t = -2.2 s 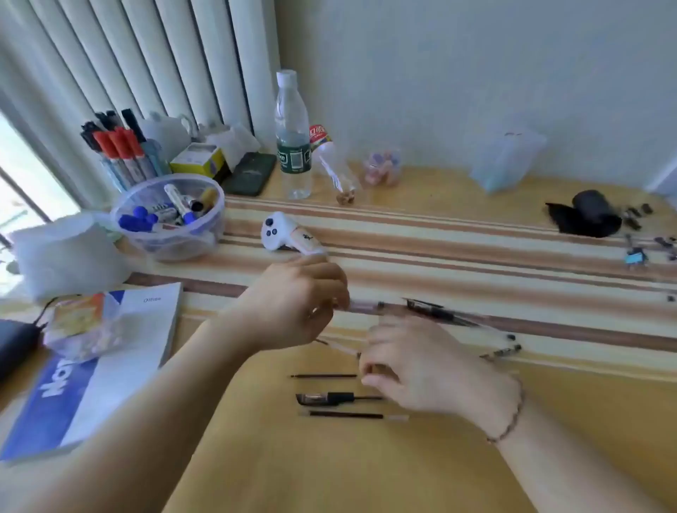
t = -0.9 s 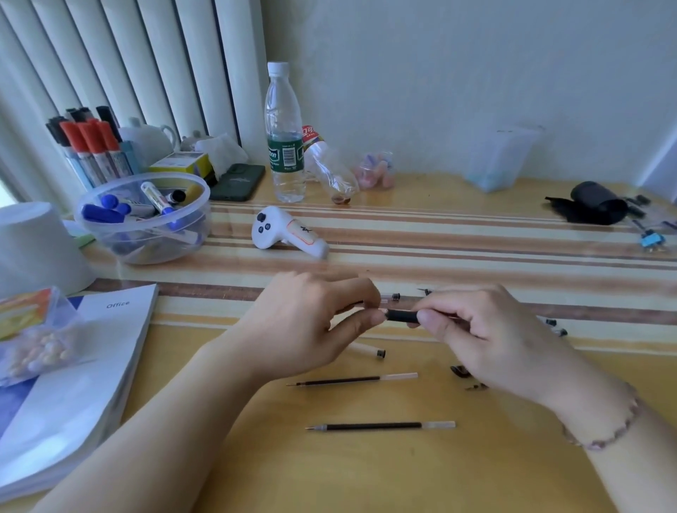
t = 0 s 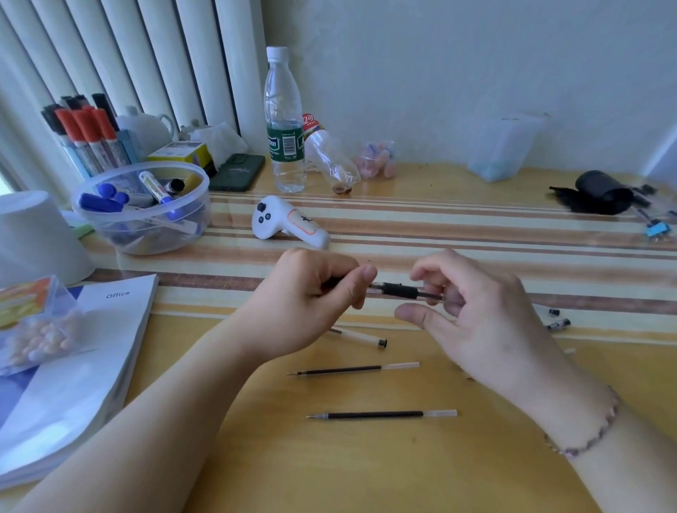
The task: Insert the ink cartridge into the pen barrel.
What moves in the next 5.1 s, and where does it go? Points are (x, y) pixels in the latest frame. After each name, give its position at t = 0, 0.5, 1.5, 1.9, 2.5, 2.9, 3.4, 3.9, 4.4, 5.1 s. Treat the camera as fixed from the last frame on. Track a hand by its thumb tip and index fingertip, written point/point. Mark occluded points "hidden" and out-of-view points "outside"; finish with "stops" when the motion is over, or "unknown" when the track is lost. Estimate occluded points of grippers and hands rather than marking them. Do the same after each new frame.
clear pen barrel with black grip: (421, 294) (524, 257) (481, 320) (462, 349) (475, 327) (472, 296) (494, 270) (500, 273) (476, 280) (415, 301)
pen cap with black clip: (333, 283) (282, 249) (301, 268) (308, 282) (317, 284) (314, 283) (295, 264) (290, 261) (305, 275) (330, 290)
black ink cartridge: (383, 415) (383, 415) (398, 367) (404, 345) (410, 316) (406, 295) (389, 265) (388, 260) (390, 275) hidden
black ink cartridge: hidden (370, 263) (353, 370) stops
left hand: (374, 266)/(352, 308) (318, 240)/(309, 276) (340, 257)/(331, 290) (349, 296)/(359, 296) (365, 299)/(372, 296) (359, 293)/(362, 292) (340, 265)/(342, 267) (336, 261)/(337, 263) (344, 277)/(344, 278) (372, 303)/(374, 288)
right hand: (397, 309)/(413, 283) (472, 250)/(465, 248) unknown

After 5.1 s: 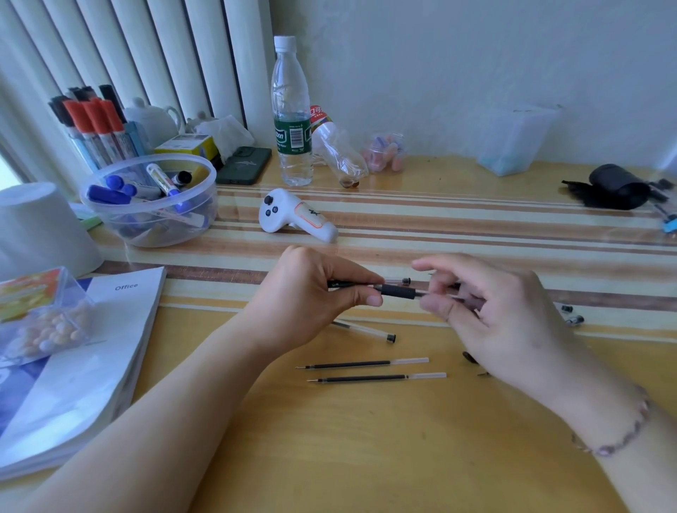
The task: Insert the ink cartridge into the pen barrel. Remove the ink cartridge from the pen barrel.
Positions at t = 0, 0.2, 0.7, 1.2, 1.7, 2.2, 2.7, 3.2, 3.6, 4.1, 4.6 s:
clear pen barrel with black grip: (425, 295) (426, 302) (427, 301) (436, 291) (427, 301) (409, 340) (391, 383) stops
clear pen barrel with black grip: (347, 327) (347, 327) (347, 327) (347, 327) (347, 327) (347, 327) (347, 327) (347, 327) (332, 317) (397, 291) (401, 284)
pen cap with black clip: (338, 283) (341, 285) (346, 292) (358, 286) (364, 300) (345, 354) (328, 396) stops
left hand: (381, 297)/(383, 282) (383, 300)/(383, 283) (397, 301)/(382, 296) (341, 288)/(380, 260) (378, 306)/(402, 241) (349, 235)/(358, 216) (340, 243)/(342, 250) (341, 302)/(347, 290) (339, 314)/(339, 310) (384, 291)/(379, 302) (379, 284)/(369, 291)
right hand: (422, 297)/(409, 266) (408, 320)/(405, 284) (432, 287)/(432, 320) (429, 297)/(426, 291) (421, 307)/(416, 297) (394, 353)/(398, 342) (377, 405)/(377, 365) (399, 352)/(403, 354) (404, 314)/(397, 303) (429, 286)/(415, 302) (438, 272)/(425, 290)

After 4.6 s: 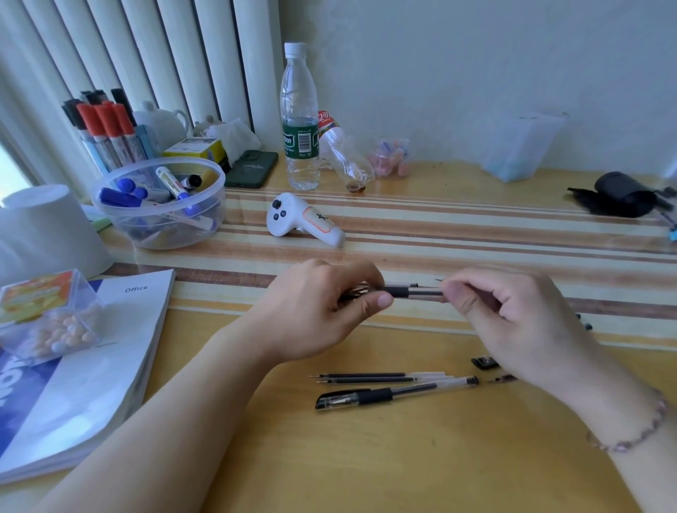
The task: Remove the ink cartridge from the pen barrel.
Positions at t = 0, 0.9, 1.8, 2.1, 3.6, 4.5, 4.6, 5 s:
clear pen barrel with black grip: (421, 293) (438, 290) (496, 300) (444, 332) (432, 367) (488, 332) (488, 331) (497, 322)
pen cap with black clip: (358, 291) (341, 282) (333, 275) hidden (334, 292) (327, 284) (328, 281) (329, 278)
black ink cartridge: (379, 374) (379, 374) (379, 374) (379, 374) (386, 366) (427, 316) (428, 313) (425, 304)
black ink cartridge: hidden hidden (411, 290) (391, 323) (370, 352) stops
left hand: (390, 290)/(379, 297) (381, 267)/(366, 306) (375, 268)/(365, 292) (341, 227)/(339, 253) (366, 302)/(364, 300) (369, 305)/(380, 291) (367, 302)/(378, 290) (378, 291)/(386, 284)
right hand: (449, 279)/(435, 297) (435, 301)/(452, 283) (446, 304)/(436, 302) (432, 323)/(418, 332) (432, 353)/(421, 353) (477, 348)/(480, 338) (478, 345)/(479, 333) (465, 332)/(463, 320)

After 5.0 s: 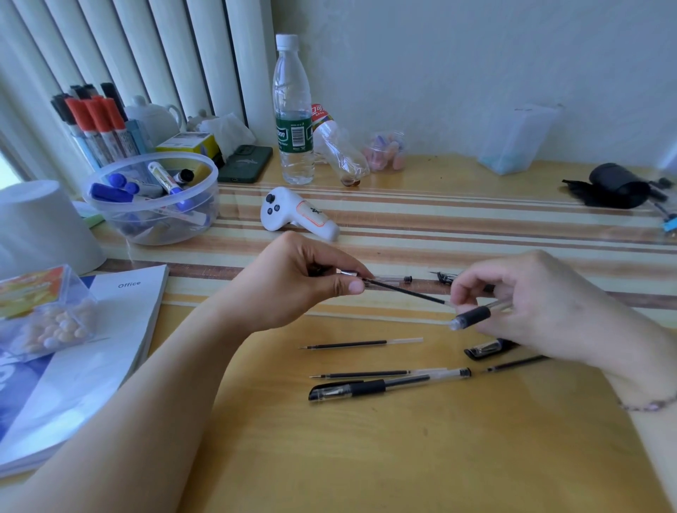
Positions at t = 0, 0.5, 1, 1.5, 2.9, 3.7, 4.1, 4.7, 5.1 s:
clear pen barrel with black grip: (487, 311) (518, 271) (493, 261) (502, 246) (413, 288) (446, 266) (440, 270) (425, 285) (416, 289)
pen cap with black clip: (320, 271) (321, 268) (314, 262) (297, 243) (332, 282) (346, 273) (355, 275) (365, 289) (363, 290)
black ink cartridge: (415, 294) (416, 268) (402, 269) (388, 235) hidden hidden hidden hidden hidden
left hand: (370, 283)/(378, 276) (369, 278)/(378, 270) (365, 266)/(367, 275) (344, 240)/(347, 247) (378, 293)/(369, 285) (354, 284)/(371, 260) (368, 284)/(371, 279) (379, 300)/(382, 297) (385, 299)/(400, 286)
right hand: (457, 323)/(455, 311) (466, 274)/(459, 252) (454, 274)/(446, 260) (486, 244)/(484, 265) (423, 300)/(432, 299) (449, 272)/(455, 272) (446, 275)/(454, 272) (428, 286)/(434, 291) (416, 296)/(414, 293)

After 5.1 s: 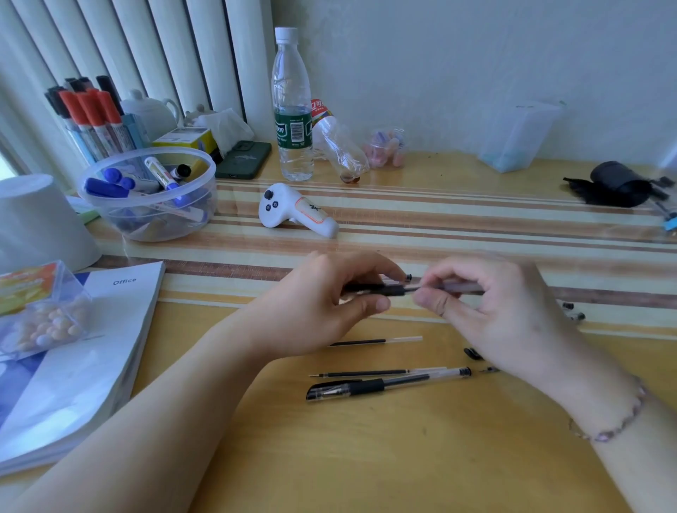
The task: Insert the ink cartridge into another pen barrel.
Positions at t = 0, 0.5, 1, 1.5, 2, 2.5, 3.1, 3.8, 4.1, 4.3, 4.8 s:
clear pen barrel with black grip: (418, 288) (377, 314) (391, 314) stops
clear pen barrel with black grip: (531, 335) (534, 334) (502, 291) (437, 305) (442, 295) (445, 286) (482, 279) (547, 325) (576, 275) (529, 267) (579, 293)
pen cap with black clip: (363, 288) (334, 313) hidden hidden hidden hidden (324, 320) stops
pen cap with black clip: (473, 353) (473, 353) (441, 284) (386, 303) (378, 289) (351, 277) (322, 243) (333, 255) (379, 293) (376, 280) (350, 268)
black ink cartridge: (491, 369) (491, 369) (491, 369) (491, 369) (491, 369) (491, 369) (491, 369) (529, 369) (572, 310) (566, 313) (555, 318)
black ink cartridge: hidden hidden hidden hidden hidden hidden hidden (404, 264) (452, 304) (455, 291) (535, 331)
left hand: (385, 298)/(400, 285) (366, 313)/(371, 304) (399, 294)/(395, 266) (397, 310)/(391, 312) (391, 288)/(384, 302) (378, 267)/(368, 300) (348, 240)/(362, 261) (349, 255)/(349, 277) (403, 288)/(395, 302) (399, 277)/(393, 294) (371, 263)/(374, 278)
right hand: (417, 295)/(414, 291) (520, 341)/(505, 319) (477, 293)/(475, 289) (403, 306)/(386, 308) (423, 288)/(420, 312) (414, 294)/(425, 290) (439, 289)/(442, 278) (525, 383)/(521, 363) (525, 303)/(521, 297) (485, 272)/(484, 277) (537, 334)/(528, 312)

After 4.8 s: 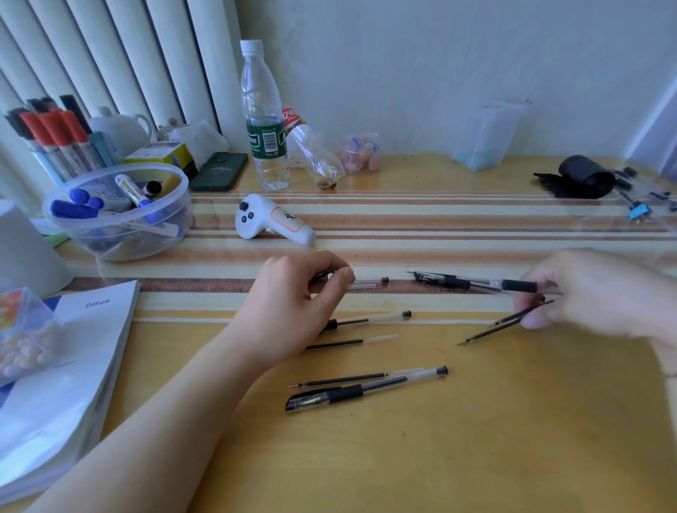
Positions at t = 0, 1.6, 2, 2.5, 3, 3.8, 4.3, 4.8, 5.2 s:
clear pen barrel with black grip: (540, 288) (450, 298) (478, 256) (488, 255) (410, 305) (408, 314) (411, 305) (428, 281) (427, 282)
pen cap with black clip: (320, 277) (334, 315) (300, 278) (302, 283) (331, 301) (332, 304) (330, 303) (336, 286) (348, 288)
black ink cartridge: (524, 312) (414, 311) (386, 261) (385, 266) hidden hidden hidden hidden hidden
left hand: (343, 269)/(348, 284) (369, 314)/(363, 324) (342, 277)/(342, 298) (342, 281)/(334, 307) (365, 309)/(359, 302) (365, 308)/(361, 302) (366, 302)/(364, 301) (348, 296)/(345, 278) (358, 299)/(353, 285)
right hand: (510, 328)/(500, 307) (401, 327)/(395, 307) (454, 264)/(449, 261) (459, 250)/(440, 248) (402, 314)/(370, 283) (394, 296)/(371, 261) (411, 291)/(376, 269) (412, 288)/(404, 274) (413, 289)/(402, 275)

